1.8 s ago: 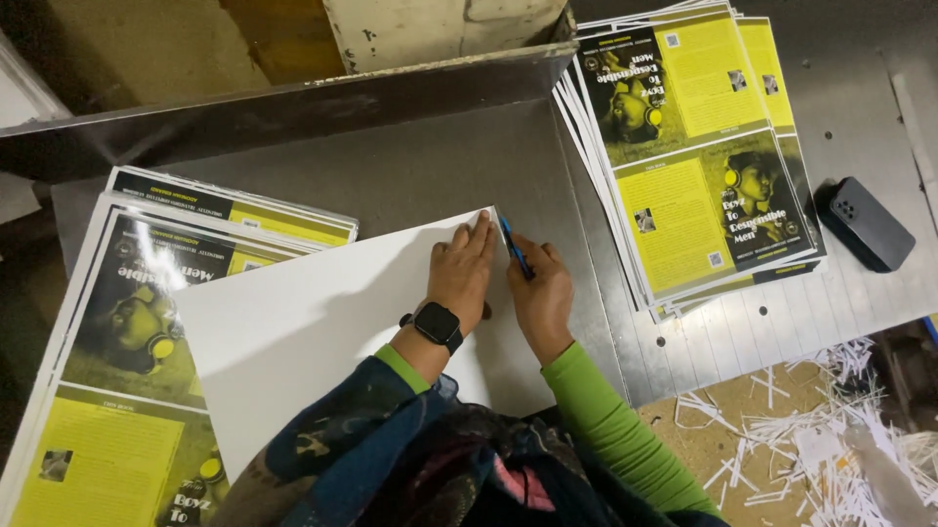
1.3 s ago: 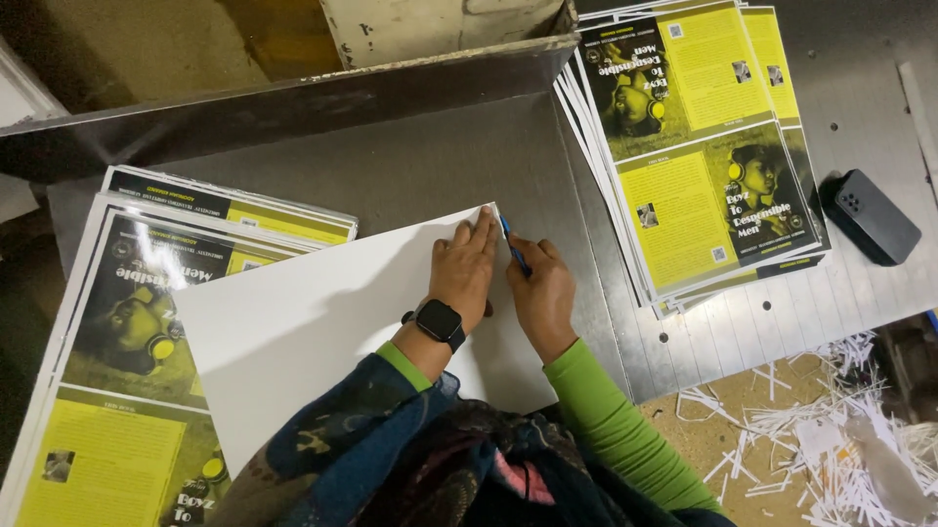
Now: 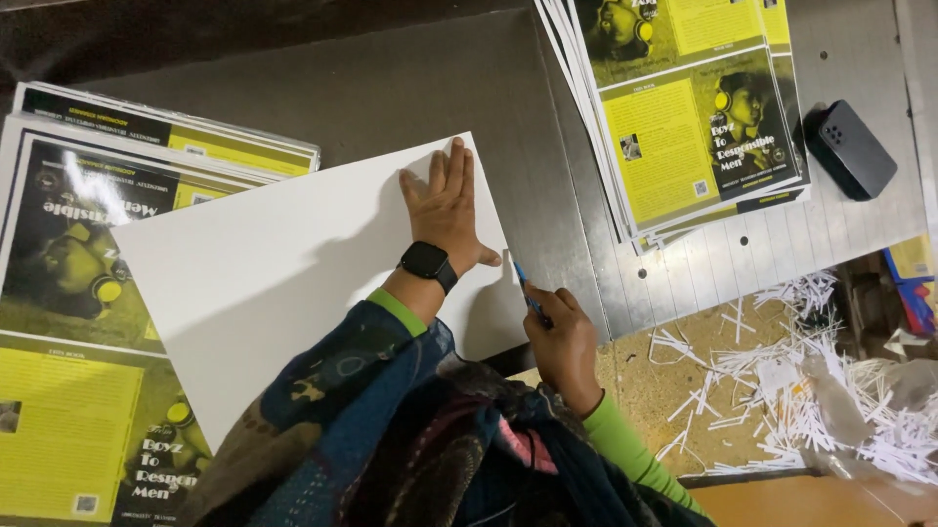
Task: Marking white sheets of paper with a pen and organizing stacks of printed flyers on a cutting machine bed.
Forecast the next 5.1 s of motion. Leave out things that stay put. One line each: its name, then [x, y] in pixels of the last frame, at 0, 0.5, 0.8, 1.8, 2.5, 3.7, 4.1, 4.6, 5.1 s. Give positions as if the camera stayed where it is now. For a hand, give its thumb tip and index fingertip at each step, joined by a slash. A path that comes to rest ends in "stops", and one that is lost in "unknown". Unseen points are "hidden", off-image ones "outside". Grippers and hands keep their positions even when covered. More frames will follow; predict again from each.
blue pen-shaped craft knife: [528, 288] [540, 335] [546, 358] [590, 354] [548, 234] [598, 320] [703, 372] [710, 354] [615, 295]
yellow and black printed sheet with white back: [322, 290] [318, 290] [315, 288] [324, 279] [351, 301] [368, 306] [357, 290] [386, 274] [410, 290]
left hand: [498, 263]/[468, 156] [499, 264]/[466, 157] [496, 268]/[465, 155] [404, 177]/[383, 155] [403, 190]/[389, 183] [372, 157]/[357, 151] [360, 144]/[343, 139] [370, 140]/[356, 134] [265, 126]/[255, 130]
right hand: [529, 313]/[525, 289] [542, 355]/[537, 336] [551, 378]/[545, 360] [575, 365]/[581, 351] [505, 260]/[522, 242] [569, 345]/[576, 331] [696, 389]/[701, 370] [665, 360]/[683, 335] [568, 301]/[572, 317]

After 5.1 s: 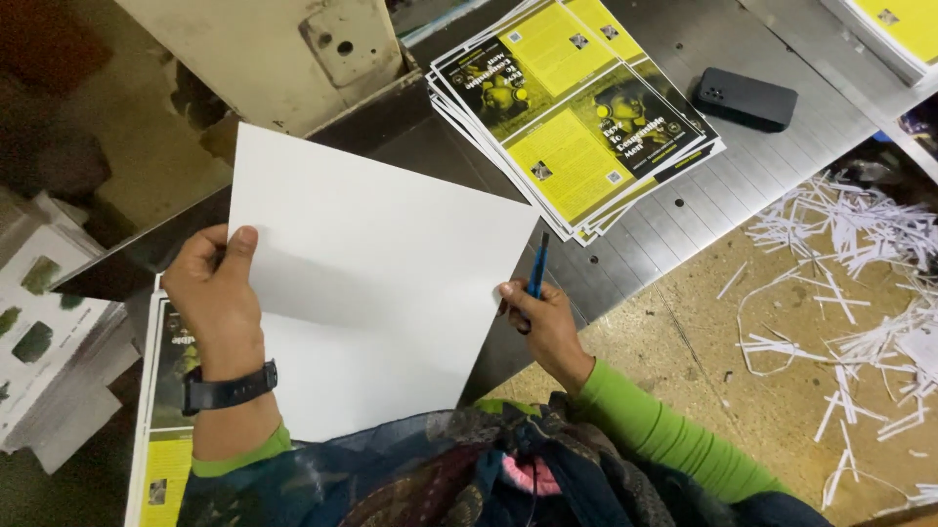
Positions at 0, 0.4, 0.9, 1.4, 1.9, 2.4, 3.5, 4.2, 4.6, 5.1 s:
blue pen-shaped craft knife: [536, 272] [535, 256] [561, 191] [787, 298] [482, 226] [439, 198] [447, 215] [470, 251] [481, 272] [507, 308]
yellow and black printed sheet with white back: [366, 307] [359, 312] [363, 321] [401, 316] [399, 328] [398, 322] [400, 323] [397, 317] stops
left hand: [251, 231]/[246, 235] [233, 248]/[229, 252] [259, 269]/[256, 273] [318, 295]/[289, 263] [439, 256]/[420, 193] [424, 238]/[421, 190] [428, 243]/[422, 190] [449, 259]/[421, 192] [446, 258]/[420, 191] [445, 248]/[420, 191]
right hand: [502, 289]/[509, 300] [491, 275]/[498, 273] [517, 213]/[523, 211] [769, 306]/[784, 286] [486, 243]/[485, 223] [439, 210]/[434, 192] [455, 230]/[445, 213] [476, 265]/[467, 248] [488, 288]/[480, 272] [515, 325]/[505, 308]

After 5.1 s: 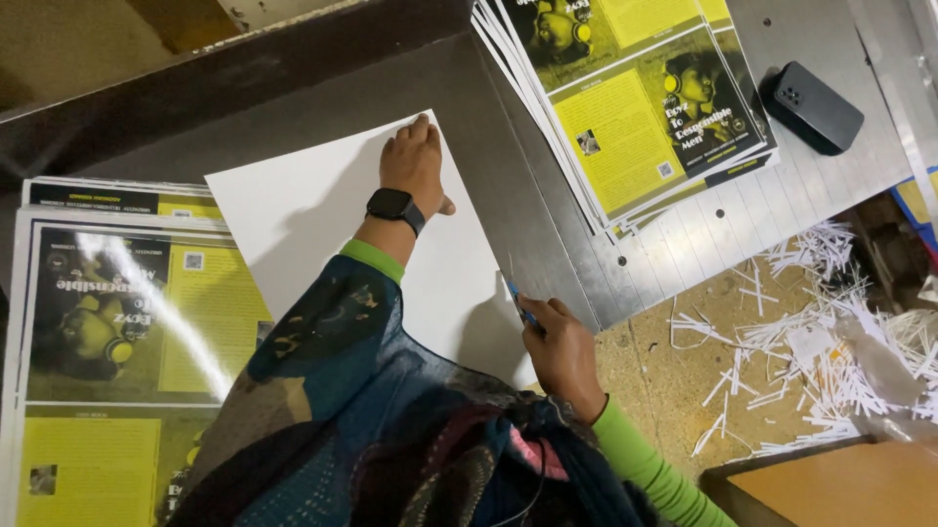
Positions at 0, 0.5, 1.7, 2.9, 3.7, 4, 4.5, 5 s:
blue pen-shaped craft knife: [522, 306] [560, 312] [538, 179] [806, 387] [820, 404] [775, 372] [700, 315] [757, 317]
yellow and black printed sheet with white back: [374, 285] [381, 286] [400, 328] [428, 340] [526, 312] [524, 291] [677, 409] [671, 262]
left hand: [452, 214]/[431, 133] [425, 183]/[393, 120] [443, 167]/[440, 162] [473, 165]/[450, 166] [499, 202]/[472, 207] [529, 195]/[490, 199] outside [320, 362]/[307, 289]
right hand: [529, 328]/[519, 304] [558, 337]/[560, 313] [494, 208]/[506, 196] [791, 393]/[791, 390] [789, 409]/[792, 396] [741, 375]/[733, 366] [679, 338]/[652, 317] [708, 313]/[705, 293]

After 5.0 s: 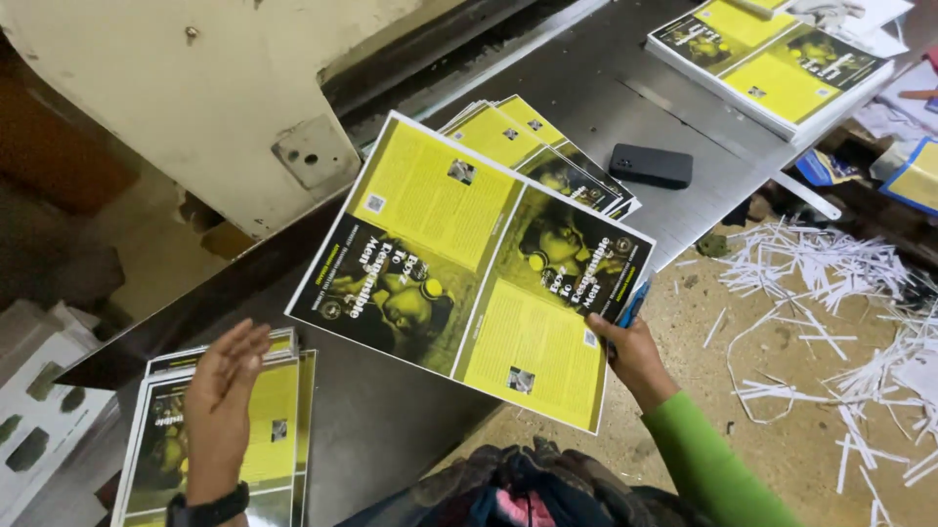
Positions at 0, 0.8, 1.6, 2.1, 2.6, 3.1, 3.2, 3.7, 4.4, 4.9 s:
blue pen-shaped craft knife: [632, 307] [632, 236] [614, 215] [647, 254] [671, 298] [647, 303] [645, 307] [501, 371] [530, 343] [555, 338]
yellow and black printed sheet with white back: [484, 271] [427, 278] [519, 160] [506, 176] stops
yellow and black printed sheet with white back: [220, 495] [220, 495] [220, 495] [220, 495] [190, 503] [185, 510] [166, 518] [297, 428] [348, 401] [361, 374]
left hand: [255, 359]/[250, 323] [338, 279]/[360, 264] [415, 362]/[372, 330] [436, 407]/[445, 398] [308, 456]/[277, 450] [277, 476]/[274, 458] [262, 474]/[256, 467] [393, 456]/[391, 433] [278, 490]/[231, 487] [249, 491]/[235, 465]
right hand: [589, 315]/[590, 303] [571, 242]/[616, 224] [586, 218]/[597, 222] [614, 278]/[619, 271] [638, 314]/[637, 308] [618, 325]/[617, 320] [615, 328]/[614, 324] [493, 344]/[473, 370] [503, 371]/[507, 353] [530, 359]/[524, 352]

